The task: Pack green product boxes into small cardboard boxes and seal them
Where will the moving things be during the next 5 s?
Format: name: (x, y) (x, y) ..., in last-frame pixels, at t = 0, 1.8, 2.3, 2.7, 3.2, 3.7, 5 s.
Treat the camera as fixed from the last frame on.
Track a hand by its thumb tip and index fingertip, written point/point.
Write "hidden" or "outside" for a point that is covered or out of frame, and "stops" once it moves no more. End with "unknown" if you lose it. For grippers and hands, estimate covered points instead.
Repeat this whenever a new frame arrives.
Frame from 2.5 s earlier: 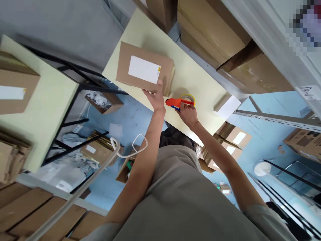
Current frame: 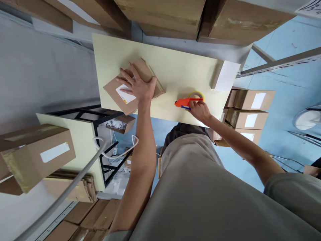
small cardboard box with white labels: (133, 87) (132, 88) (129, 88) (125, 93) (125, 93) (125, 93) (137, 90)
orange and blue tape dispenser: (189, 102) (174, 67) (178, 77) (172, 79) hidden outside outside
left hand: (157, 77)/(137, 60) (164, 99)/(159, 84) (162, 97)/(157, 84) (168, 95)/(159, 81) unknown
right hand: (186, 109)/(190, 103) (167, 66)/(175, 74) (173, 85)/(181, 81) (173, 87)/(178, 85) outside (161, 6)/outside (169, 87)/(161, 95)

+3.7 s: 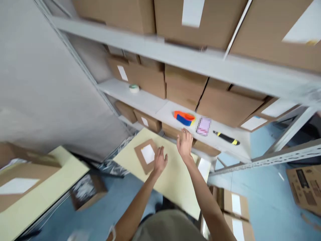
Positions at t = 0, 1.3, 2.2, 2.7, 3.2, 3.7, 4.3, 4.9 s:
small cardboard box with white labels: (147, 155) (152, 157) (172, 178) (172, 177) (174, 170) stops
left hand: (166, 154)/(165, 145) (154, 143)/(149, 141) (159, 178)/(158, 182) (163, 178)/(160, 179) (162, 181)/(159, 177) (169, 181)/(167, 161) (195, 185)/(197, 173) (195, 185)/(197, 175)
right hand: (180, 136)/(181, 129) (171, 162)/(163, 166) (189, 177)/(188, 181) (183, 178)/(183, 181) (183, 186)/(188, 173) (194, 183)/(193, 170) (202, 175)/(201, 168) (204, 171)/(200, 170)

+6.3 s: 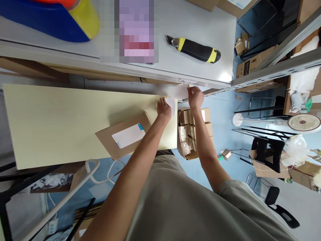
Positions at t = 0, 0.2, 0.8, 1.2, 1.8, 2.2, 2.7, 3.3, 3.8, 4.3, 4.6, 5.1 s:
white label with yellow corner: (178, 91) (194, 93) (174, 122) (156, 143) (137, 170) (136, 180) (131, 167) (138, 166) (127, 157) (115, 154) (107, 160) (123, 164)
white label backing paper: hidden hidden hidden hidden hidden hidden (121, 159) outside outside outside hidden hidden
left hand: (170, 113)/(167, 101) (170, 114)/(167, 102) (162, 133)/(162, 134) (146, 163)/(148, 159) (140, 178)/(140, 176) (141, 181)/(142, 179) (116, 166)/(118, 166) outside outside outside (95, 162)/(103, 159) (108, 171)/(110, 170)
right hand: (189, 87)/(187, 89) (204, 92)/(200, 96) (186, 119)/(187, 123) (165, 135)/(170, 135) (149, 154)/(151, 149) (142, 179)/(143, 180) (147, 169)/(151, 166) (144, 164)/(148, 164) (133, 157)/(139, 158) (123, 154)/(129, 156) (115, 161)/(116, 161) (118, 181)/(119, 175)

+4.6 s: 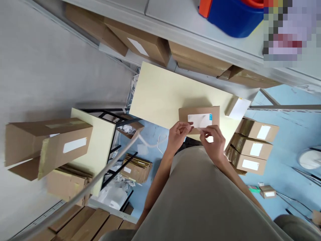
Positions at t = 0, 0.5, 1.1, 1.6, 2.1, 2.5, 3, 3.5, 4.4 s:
white label with yellow corner: (197, 128) (200, 136) (202, 139) (189, 144) (198, 121) (198, 119) (199, 118) (199, 115) (198, 118)
left hand: (191, 126)/(189, 126) (190, 136)/(186, 137) (190, 141)/(186, 140) (187, 139)/(183, 140) (188, 121)/(186, 122) (188, 119)/(188, 120) (188, 118)/(190, 120) (187, 117)/(189, 116) (187, 119)/(189, 120)
right hand: (201, 131)/(200, 132) (195, 147)/(193, 143) (223, 140)/(217, 142) (196, 155)/(194, 157) (212, 122)/(211, 127) (211, 118)/(210, 121) (211, 118)/(210, 120) (212, 115)/(211, 112) (192, 127)/(191, 118)

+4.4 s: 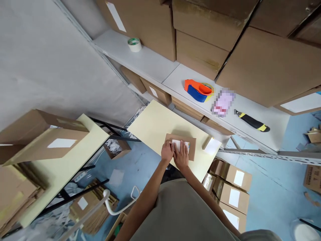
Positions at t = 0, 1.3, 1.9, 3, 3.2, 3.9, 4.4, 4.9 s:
small cardboard box with white labels: (181, 146) (181, 146) (181, 146) (181, 146) (181, 146) (176, 147) (175, 145) (174, 145)
left hand: (171, 144)/(173, 145) (172, 149)/(176, 141) (171, 151)/(175, 143) (165, 153)/(168, 146) (160, 154)/(162, 144) (165, 140)/(165, 138) stops
right hand: (174, 152)/(174, 143) (178, 146)/(190, 142) (178, 152)/(183, 145) (187, 153)/(193, 149) (198, 161)/(199, 156) (190, 154)/(191, 151) (187, 153)/(187, 154) (188, 150)/(188, 153)

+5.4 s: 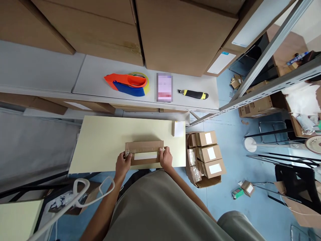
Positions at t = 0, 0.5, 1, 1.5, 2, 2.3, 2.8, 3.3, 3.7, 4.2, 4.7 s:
small cardboard box with white labels: (144, 153) (160, 149) (160, 146) (138, 150) (133, 150) (149, 156) (179, 199) (195, 190) (206, 194) (210, 182) (214, 179)
white label with yellow corner: hidden hidden hidden hidden (135, 143) (153, 151) (193, 207) (213, 197) (223, 195) (223, 181) hidden
left hand: (131, 154)/(128, 154) (158, 153)/(150, 150) (153, 151)/(148, 148) (119, 152)/(118, 151) (110, 156)/(110, 151) (132, 158)/(133, 152) unknown
right hand: (161, 149)/(161, 150) (177, 147)/(174, 150) (176, 148)/(174, 152) (142, 151)/(149, 150) (114, 157)/(123, 153) (164, 168)/(162, 170) outside/(183, 240) (219, 222)/(212, 219) (232, 208)/(233, 207) (232, 188)/(235, 187) (212, 196)/(211, 191)

